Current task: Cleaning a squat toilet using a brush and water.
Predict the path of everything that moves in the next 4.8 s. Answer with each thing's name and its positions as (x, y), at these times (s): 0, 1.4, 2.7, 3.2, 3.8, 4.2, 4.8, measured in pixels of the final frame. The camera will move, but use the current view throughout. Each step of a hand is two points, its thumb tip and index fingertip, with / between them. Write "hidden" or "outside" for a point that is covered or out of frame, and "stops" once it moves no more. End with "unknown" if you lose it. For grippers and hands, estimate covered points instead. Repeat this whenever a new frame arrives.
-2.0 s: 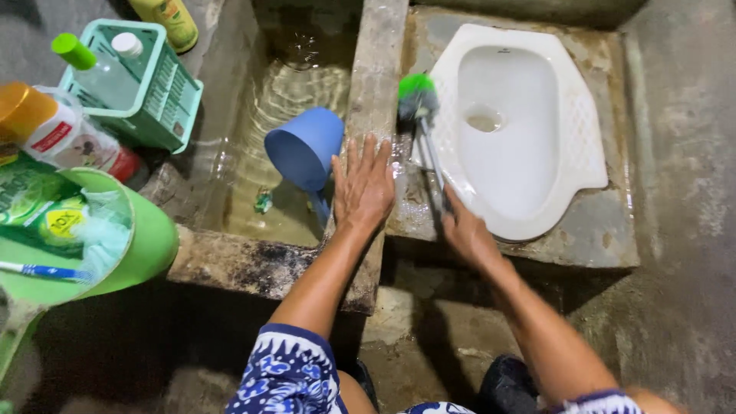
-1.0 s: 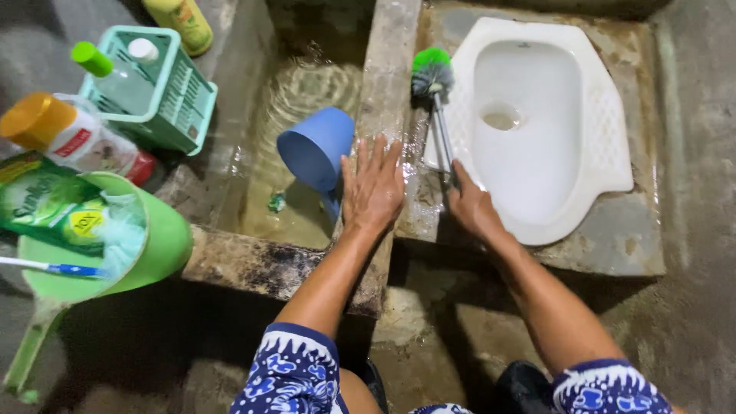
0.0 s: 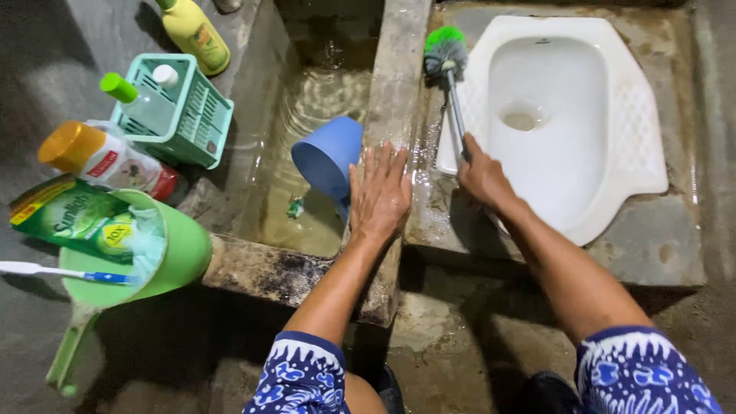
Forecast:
green and grey toilet brush: (454, 101) (456, 122) (454, 130) (450, 86) (452, 196) (451, 143) (451, 136)
right hand: (465, 161)/(468, 130) (478, 190)/(478, 160) (483, 196)/(481, 166) (461, 145)/(463, 115) (477, 283)/(480, 240) (470, 219)/(474, 183) (466, 210)/(474, 173)

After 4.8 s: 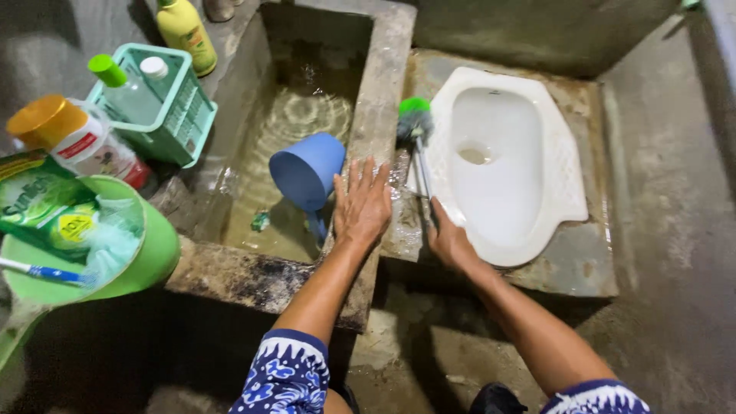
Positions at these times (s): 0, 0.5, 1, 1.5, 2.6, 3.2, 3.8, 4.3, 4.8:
green and grey toilet brush: (422, 163) (424, 178) (424, 176) (425, 191) (426, 182) (427, 215) (427, 173) (428, 238) (427, 175)
right hand: (433, 229)/(440, 197) (435, 245)/(441, 214) (436, 243)/(441, 209) (439, 259)/(444, 226) (439, 248)/(443, 216) (448, 301)/(450, 260) (437, 242)/(443, 204) (454, 330)/(457, 287) (436, 238)/(442, 204)

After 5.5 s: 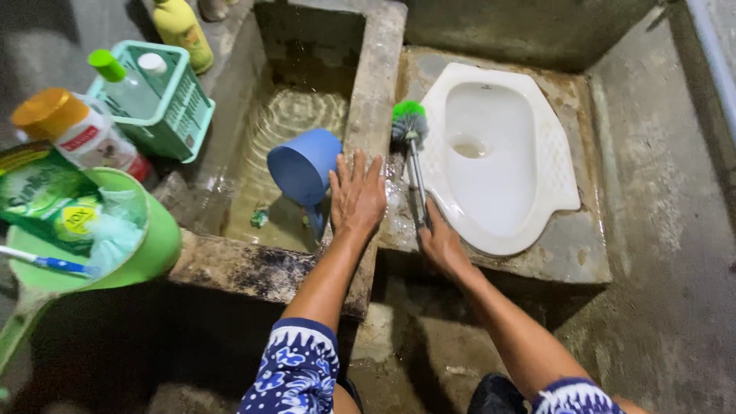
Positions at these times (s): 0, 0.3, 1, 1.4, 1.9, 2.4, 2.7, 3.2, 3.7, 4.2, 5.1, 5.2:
green and grey toilet brush: (415, 167) (407, 160) (394, 174) (409, 178) stops
blue plastic water dipper: (305, 168) (305, 168) (290, 176) (294, 177) (291, 160) (262, 148) (260, 142) (296, 154) (265, 119) (363, 102) (505, 133) (502, 125)
left hand: (382, 180)/(377, 156) (382, 183)/(375, 161) (305, 188)/(299, 172) (270, 165)/(271, 134) (280, 150)/(284, 148) (244, 127)/(248, 116) (232, 124)/(224, 100) (258, 173)/(262, 173) (250, 162)/(253, 161) (320, 154)/(327, 153) (391, 172)/(385, 146) (390, 173)/(384, 147)
right hand: (424, 231)/(430, 199) (398, 228)/(415, 194) (392, 227)/(400, 198) (342, 181)/(345, 161) (317, 170)/(320, 151) (282, 188)/(287, 181) (282, 186)/(289, 182) (311, 177)/(322, 177) (298, 148)/(302, 157) (395, 142)/(397, 158) (489, 169)/(490, 183) (486, 162)/(487, 176)

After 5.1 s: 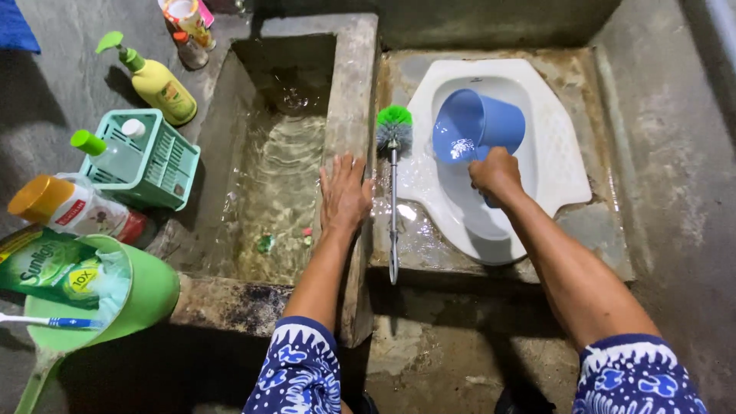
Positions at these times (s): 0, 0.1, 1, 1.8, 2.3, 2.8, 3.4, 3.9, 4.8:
blue plastic water dipper: (477, 128) (474, 120) (466, 71) (460, 98) (452, 158) (482, 192) (500, 208) (519, 208) (484, 196)
right hand: (474, 165)/(478, 179) (469, 158)/(473, 172) (458, 111)/(468, 117) (464, 131)/(474, 134) (469, 195)/(476, 193) (511, 231)/(516, 224) (539, 249)/(541, 234) (560, 254)/(560, 233) (522, 237)/(524, 215)

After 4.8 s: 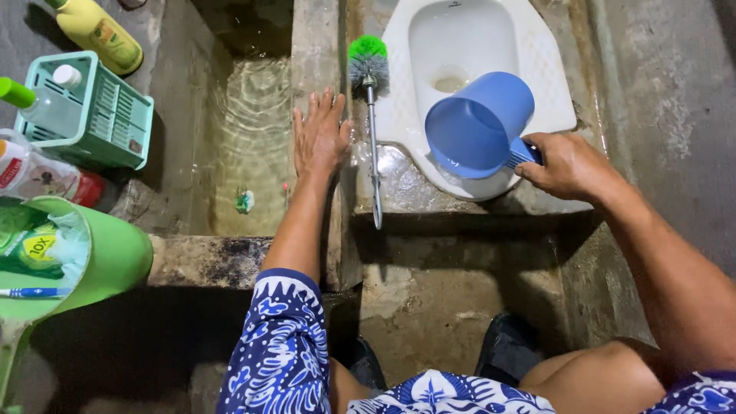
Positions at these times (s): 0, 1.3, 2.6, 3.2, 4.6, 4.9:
blue plastic water dipper: (480, 127) (482, 72) (551, 16) (395, 35) (213, 123) (213, 123)
left hand: (349, 124)/(339, 94) (345, 121)/(338, 92) (346, 121)/(342, 93) (342, 126)/(328, 101) (347, 141)/(324, 113) (349, 141)/(331, 117)
right hand: (520, 168)/(523, 145) (503, 126)/(509, 112) (571, 80)/(572, 69) (428, 102)/(420, 99) (396, 192)/(411, 166) (388, 199)/(397, 166)

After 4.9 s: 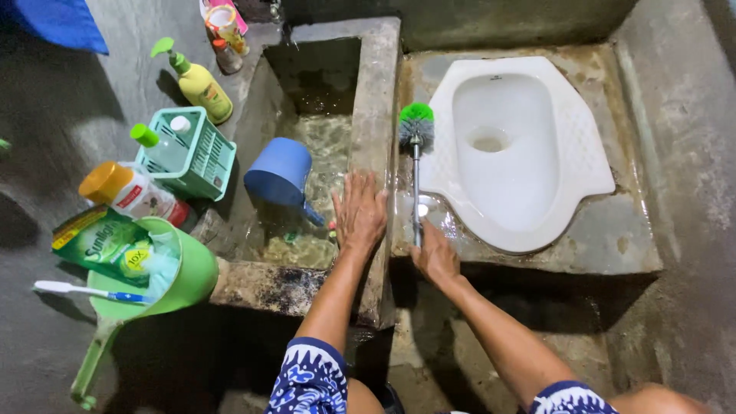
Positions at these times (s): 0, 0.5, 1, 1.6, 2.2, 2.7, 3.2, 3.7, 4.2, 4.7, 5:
green and grey toilet brush: (415, 178) (424, 176) (415, 169) (431, 183) (448, 167) (442, 193) (441, 185) (468, 162) (468, 157) (463, 174) (467, 159)
left hand: (384, 193)/(370, 172) (382, 182)/(369, 159) (382, 180)/(369, 159) (387, 180)/(375, 157) (393, 180)/(379, 158) (394, 181)/(379, 158) (393, 181)/(378, 158) (391, 181)/(375, 158) stops
right hand: (414, 247)/(424, 217) (429, 249)/(436, 227) (425, 233)/(434, 205) (459, 247)/(461, 224) (470, 226)/(473, 198) (477, 270)/(479, 239) (486, 256)/(480, 222) (494, 220)/(496, 192) (495, 218)/(491, 186) (506, 246)/(491, 211) (490, 222)/(487, 191)

